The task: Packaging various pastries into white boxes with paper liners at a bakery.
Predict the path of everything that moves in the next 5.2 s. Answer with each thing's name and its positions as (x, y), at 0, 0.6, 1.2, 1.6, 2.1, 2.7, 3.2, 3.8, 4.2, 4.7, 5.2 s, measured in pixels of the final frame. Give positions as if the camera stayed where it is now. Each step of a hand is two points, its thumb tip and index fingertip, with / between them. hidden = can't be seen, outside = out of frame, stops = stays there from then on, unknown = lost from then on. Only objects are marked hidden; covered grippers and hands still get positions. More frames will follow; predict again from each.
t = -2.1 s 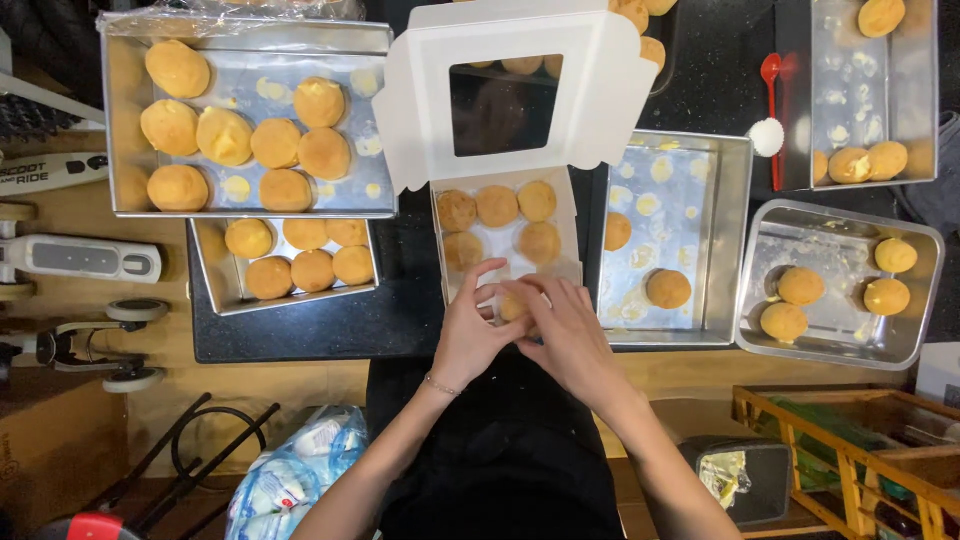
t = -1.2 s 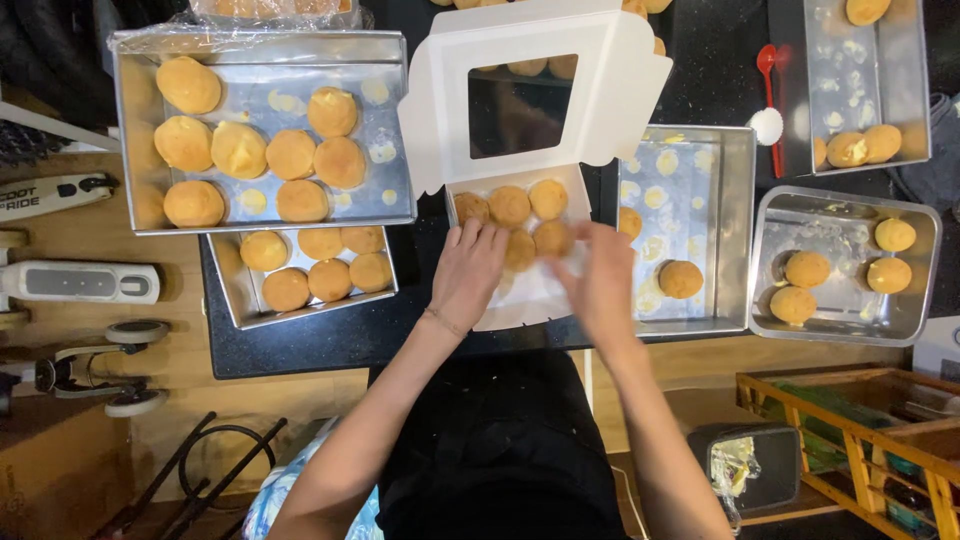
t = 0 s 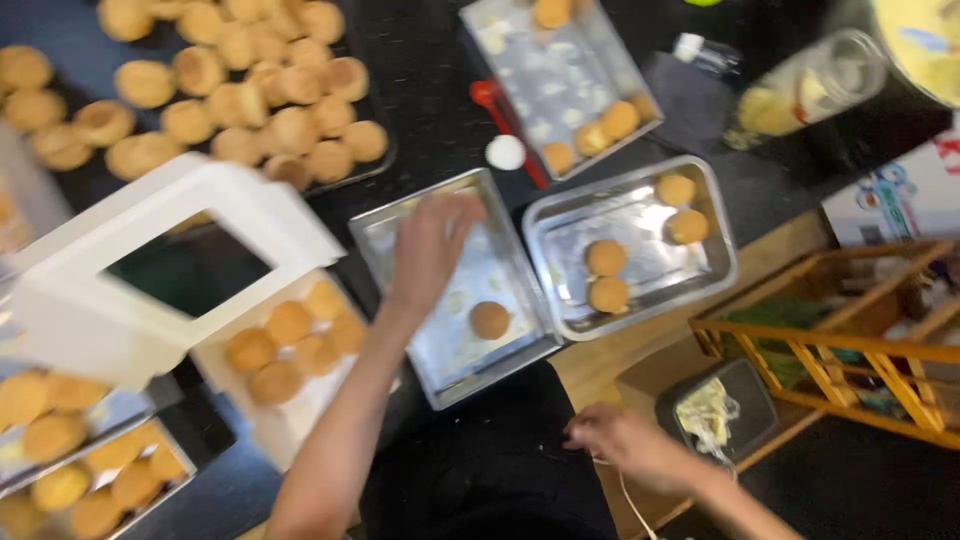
round golden cream puff: (606, 256) (606, 256) (617, 220) (625, 212) (447, 285) (313, 423) (339, 450) (346, 411) (350, 383) stops
round golden cream puff: (552, 10) (552, 10) (552, 10) (552, 10) (552, 10) (552, 10) (552, 10) (552, 10) (552, 10) outside (588, 88)
white paper liner: hidden hidden hidden (494, 102) (420, 278) (308, 395) (339, 465) (351, 442) (361, 425) (372, 404) (372, 404)
left hand: (467, 217)/(468, 211) (485, 137)/(474, 135) (465, 148)/(469, 142) (491, 94)/(497, 80) (416, 261)/(414, 247) (295, 393)/(347, 385) (368, 451)/(334, 430) (340, 396)/(324, 378) (485, 166)/(480, 162) (497, 135)/(490, 137) (466, 127)/(470, 126)
right hand: (576, 437)/(567, 427) (615, 249)/(637, 239) (597, 240)/(614, 209) (604, 226)/(624, 199) (467, 280)/(449, 230) (338, 444)/(290, 412) (369, 458)/(359, 411) (365, 408)/(352, 378) (587, 114)/(588, 114) outside unknown

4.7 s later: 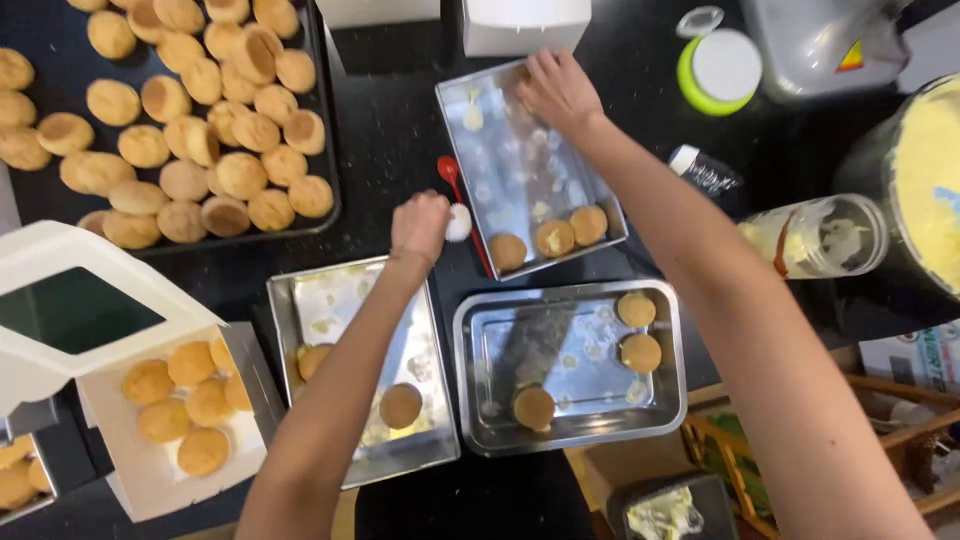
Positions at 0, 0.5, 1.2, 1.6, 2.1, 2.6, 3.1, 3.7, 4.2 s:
round golden cream puff: (534, 93) (541, 194) (551, 349) (555, 359) (298, 492) (297, 474) (261, 511) (147, 484) (227, 435)
white paper liner: hidden hidden (353, 195) (224, 378) (338, 413) (304, 440) (279, 488) (184, 452) hidden
left hand: (447, 216)/(440, 216) (412, 204)/(417, 203) (342, 199)/(331, 185) (221, 372)/(225, 356) (330, 407)/(336, 389) (298, 421)/(337, 420) (310, 488)/(303, 445) (225, 444)/(210, 404) (182, 421)/(170, 409)

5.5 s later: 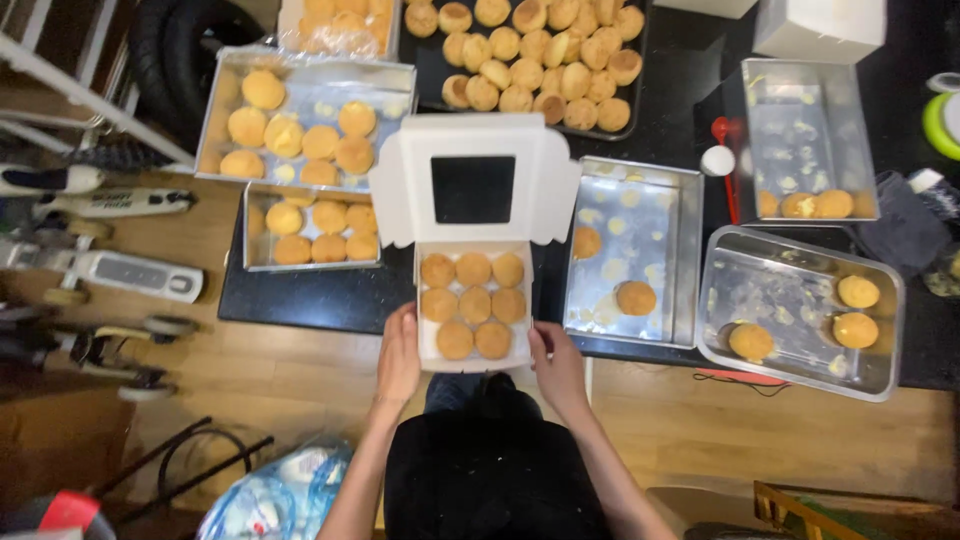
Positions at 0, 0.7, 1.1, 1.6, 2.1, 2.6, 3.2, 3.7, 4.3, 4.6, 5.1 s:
white pastry box with window lid: (474, 255) (490, 252) (491, 315) (481, 315) (469, 312) (459, 305) (464, 293) (490, 243) (499, 244) (497, 241) (495, 228)
left hand: (407, 317)/(413, 307) (361, 162)/(393, 149) (452, 331)/(426, 295) (428, 318)/(426, 293) (414, 308)/(418, 291) (400, 300)/(412, 287) (409, 312)/(410, 303) (440, 254)/(440, 251) (455, 289)/(453, 258) (463, 297)/(458, 257) (499, 282)/(496, 261)
right hand: (532, 333)/(533, 329) (654, 195)/(587, 185) (535, 326)/(551, 298) (533, 327)/(539, 303) (524, 316)/(534, 301) (509, 322)/(512, 296) (515, 312)/(518, 307) (543, 259)/(540, 259) (539, 294)/(544, 260) (539, 293)/(539, 260) (542, 283)/(543, 253)

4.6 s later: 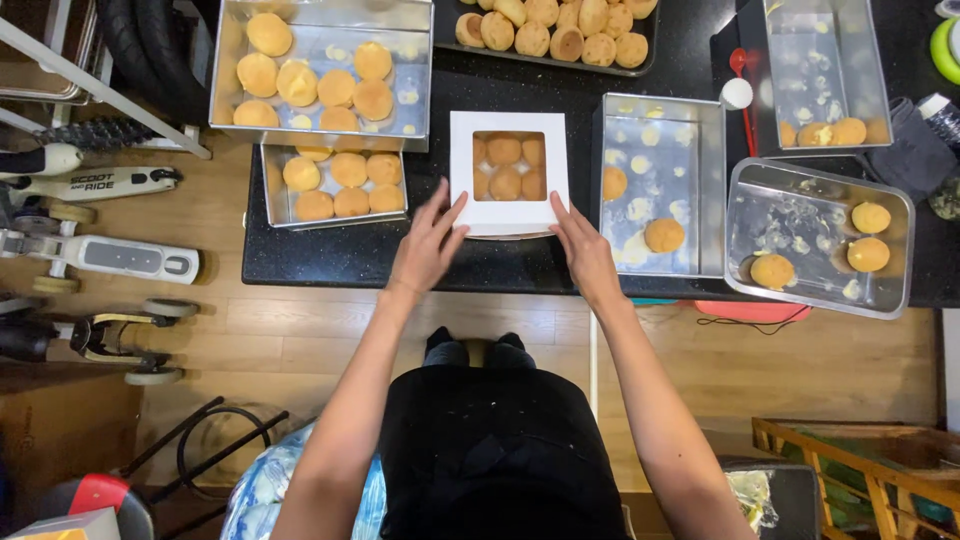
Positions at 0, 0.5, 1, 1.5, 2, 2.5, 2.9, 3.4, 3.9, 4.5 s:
white pastry box with window lid: (509, 172) (506, 160) (515, 170) (506, 153) (550, 136) outside outside outside outside outside
white pastry box with window lid: hidden hidden outside outside outside outside outside outside outside (515, 112)
stack of white paper liners: (735, 93) (735, 93) (735, 93) (735, 93) (735, 93) (735, 93) (735, 93) (735, 93) (735, 93) (753, 118)
left hand: (475, 235)/(468, 192) (510, 220)/(507, 197) (510, 233)/(510, 206) (457, 193)/(442, 168) (465, 184)/(464, 172) outside outside outside unknown
right hand: (553, 229)/(552, 193) (555, 218)/(556, 186) (556, 236)/(563, 198) (562, 207)/(574, 198) (606, 210)/(607, 195) outside outside outside outside (750, 131)/(744, 138)

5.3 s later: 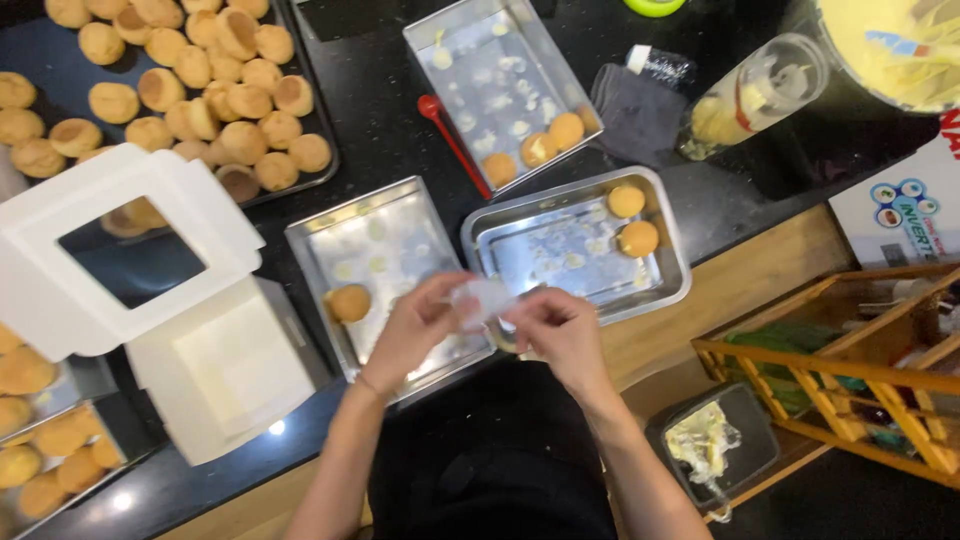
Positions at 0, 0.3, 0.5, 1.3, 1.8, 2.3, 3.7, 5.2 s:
round golden cream puff: (499, 170) (499, 170) (499, 170) (498, 172) (486, 148) (477, 134) (253, 374) (245, 359)
stack of white paper liners: (480, 301) (455, 201) (452, 201) (452, 201) (452, 201) (452, 201) (452, 201) (483, 203)
white paper liner: hidden (614, 211) (579, 234) (416, 322) (391, 321) (378, 304) (228, 374) (262, 363)
left hand: (463, 300)/(468, 276) (449, 184)/(446, 180) (509, 201)/(501, 188) (404, 310)/(395, 309) (374, 313)/(368, 311) (363, 295)/(361, 292) (227, 373)/(265, 362) (346, 502)/(353, 472)
right hand: (507, 325)/(511, 323) (618, 234)/(619, 228) (612, 249)/(609, 231) (516, 183)/(481, 171) (499, 170)/(477, 142) (493, 152)/(476, 138) (243, 414)/(208, 359) (476, 194)/(480, 180)

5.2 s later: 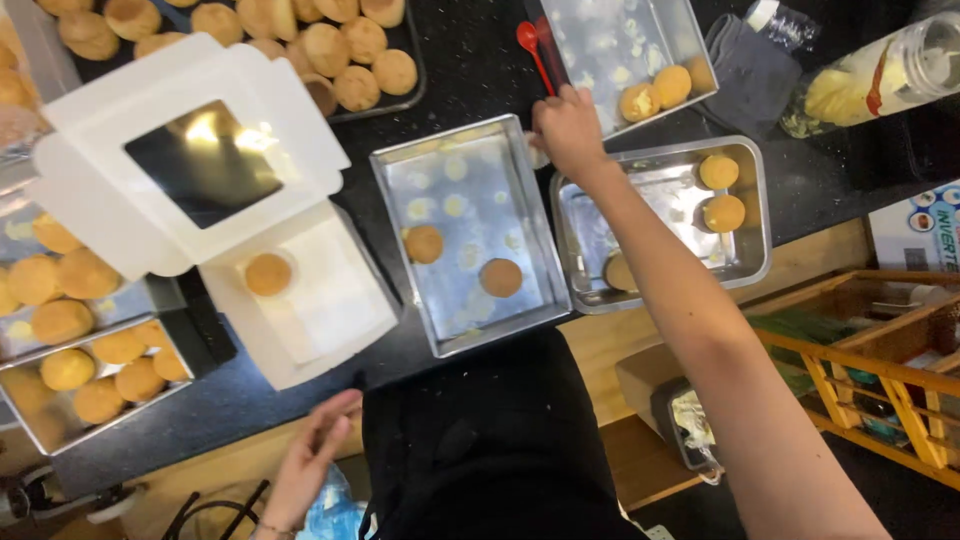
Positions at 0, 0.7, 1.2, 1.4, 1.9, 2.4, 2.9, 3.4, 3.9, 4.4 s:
cream puff with oozing filling: (639, 102) (639, 102) (639, 102) (639, 102) (635, 113) (623, 112) (604, 108) (591, 76) stops
round golden cream puff: (670, 85) (670, 85) (670, 85) (670, 85) (670, 85) (670, 85) (670, 85) (670, 85) (651, 97) (631, 82)
stack of white paper liners: (537, 150) (551, 126) (541, 107) stops
white paper liner: hidden hidden (501, 248) (495, 263) (498, 273) (471, 219) (467, 217) (452, 236) (457, 222) (466, 215)
left hand: (347, 424)/(356, 397) (557, 147)/(555, 105) (501, 227)/(509, 230) (492, 249)/(482, 244) (491, 262)/(489, 261) (465, 215)/(463, 213) (462, 212)/(461, 211) (446, 228)/(442, 222) (450, 216)/(451, 215) (458, 213)/(462, 213)
right hand: (531, 139)/(538, 124) (562, 137)/(564, 111) (743, 244)/(746, 227) (666, 263)/(669, 243) (625, 111)/(639, 78) (616, 115)/(624, 86) (601, 110)/(605, 87) (619, 58)/(628, 25) (639, 114)/(655, 74) (633, 104)/(622, 53)

